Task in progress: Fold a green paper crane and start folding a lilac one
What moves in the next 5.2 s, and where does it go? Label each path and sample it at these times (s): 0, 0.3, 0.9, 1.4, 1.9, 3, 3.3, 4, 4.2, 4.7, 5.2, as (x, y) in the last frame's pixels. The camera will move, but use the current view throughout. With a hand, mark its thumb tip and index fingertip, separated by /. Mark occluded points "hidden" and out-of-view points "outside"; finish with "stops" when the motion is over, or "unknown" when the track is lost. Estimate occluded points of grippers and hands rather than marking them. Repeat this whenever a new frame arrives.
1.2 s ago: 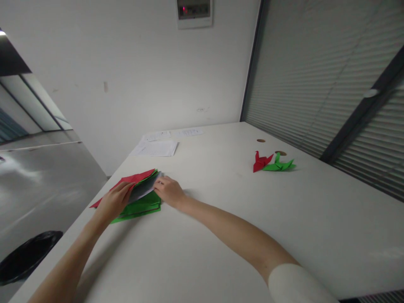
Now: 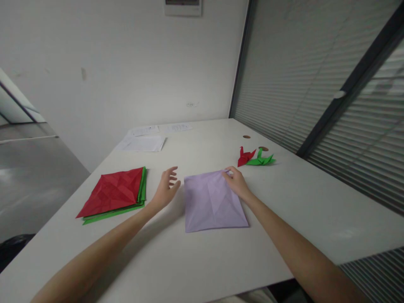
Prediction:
lilac paper sheet: (213, 200) (213, 205) (206, 198) (206, 197) (205, 197) (202, 190) (201, 187) (201, 189) (203, 194) (202, 182) (202, 187)
left hand: (182, 183)/(180, 169) (198, 211)/(202, 199) (195, 215)/(196, 193) (194, 210)/(194, 194) (190, 207)/(187, 185) (199, 220)/(206, 205) (196, 210)/(201, 209) (195, 209)/(198, 206) (197, 216)/(202, 198) (190, 191)/(191, 186) (184, 185)/(177, 172)
right hand: (222, 173)/(222, 173) (214, 179)/(213, 171) (209, 186)/(210, 175) (186, 191)/(186, 180) (194, 191)/(193, 179) (210, 193)/(205, 181) (223, 213)/(206, 191) (226, 198)/(214, 192) (226, 193)/(219, 191) (221, 179)/(219, 178) (218, 184)/(222, 184)

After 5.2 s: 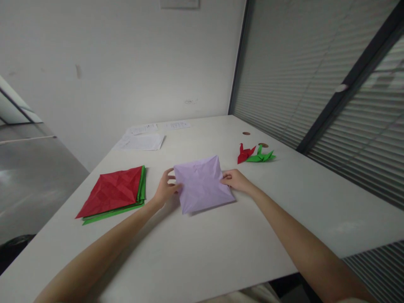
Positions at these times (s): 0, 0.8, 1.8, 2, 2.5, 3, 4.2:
lilac paper sheet: (202, 185) (199, 191) (202, 191) (202, 191) (190, 185) (193, 185) (203, 190)
left hand: (183, 183)/(176, 171) (196, 207)/(198, 192) (192, 199)/(192, 188) (191, 199)/(193, 189) (198, 209)/(198, 196) (192, 204)/(192, 203) (203, 215)/(201, 210)
right hand: (218, 182)/(222, 182) (199, 201)/(196, 186) (212, 191)/(208, 181) (212, 191)/(208, 182) (207, 195)/(202, 192) (213, 204)/(205, 189) (218, 177)/(217, 175)

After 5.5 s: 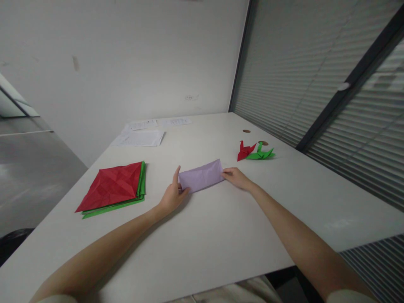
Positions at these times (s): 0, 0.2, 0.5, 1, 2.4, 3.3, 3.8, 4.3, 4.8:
lilac paper sheet: (201, 177) (200, 178) (201, 179) (203, 182) (224, 216) stops
left hand: (188, 188)/(179, 169) (188, 189)/(176, 167) (189, 191)/(188, 182) (200, 206)/(204, 197) (213, 246)/(223, 219) (212, 230)/(216, 210) (211, 231)/(216, 211) (211, 230)/(216, 213) (212, 233)/(215, 222)
right hand: (219, 174)/(221, 179) (219, 175)/(220, 177) (221, 175)/(221, 175) (221, 176)/(219, 174) (205, 184)/(205, 185) stops

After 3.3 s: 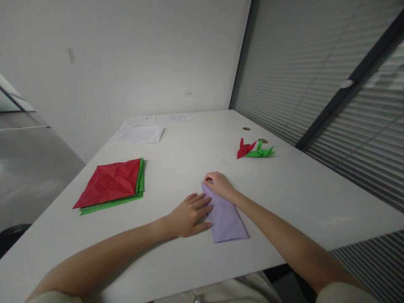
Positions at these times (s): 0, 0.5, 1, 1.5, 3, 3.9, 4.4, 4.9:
left hand: (211, 227)/(215, 208) (210, 228)/(215, 208) (210, 228)/(215, 211) (211, 230)/(214, 220) (209, 243)/(217, 240) (208, 243)/(216, 241) (208, 244)/(216, 242) (208, 251)/(220, 242)

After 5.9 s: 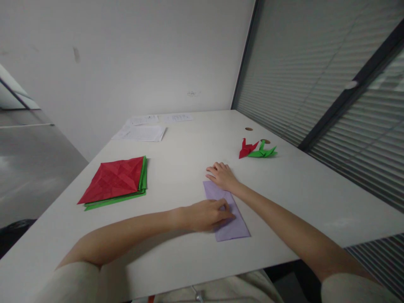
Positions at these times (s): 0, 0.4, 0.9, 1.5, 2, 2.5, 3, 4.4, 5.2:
lilac paper sheet: (225, 211) (227, 209) (225, 209) (226, 210) (223, 207) (223, 205) (221, 200) (221, 198) (217, 192)
left hand: (227, 225)/(235, 218) (239, 232)/(244, 218) (238, 235)/(253, 233) (238, 236)/(253, 235) (237, 240)/(252, 233) (237, 237)/(252, 231) (237, 238)/(252, 233) (241, 275)/(260, 246) (238, 248)/(254, 226)
right hand: (207, 176)/(207, 171) (207, 175)/(208, 170) (206, 175)/(207, 170) (207, 175)/(207, 170) (211, 163)/(211, 161) (211, 179)/(210, 168) (208, 168)/(208, 160) (200, 169)/(199, 161) (211, 167)/(212, 157)

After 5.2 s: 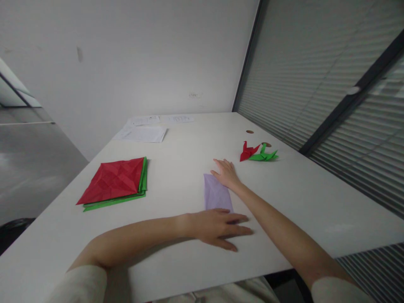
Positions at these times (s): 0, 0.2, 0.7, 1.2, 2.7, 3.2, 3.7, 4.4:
lilac paper sheet: (218, 196) (210, 188) (208, 179) (207, 177) (212, 181) (217, 182) stops
left hand: (239, 256)/(255, 233) (228, 228)/(234, 216) (206, 197)/(204, 185) (208, 196)/(206, 187) (210, 207)/(213, 199) (210, 215)/(216, 200) (210, 214)/(216, 200) (216, 223)/(221, 200)
right hand: (212, 170)/(213, 160) (215, 170)/(210, 163) (216, 193)/(216, 186) (215, 196)/(209, 191) (222, 181)/(218, 183) (222, 181)/(226, 186) (220, 180)/(223, 181) (213, 181)/(216, 170)

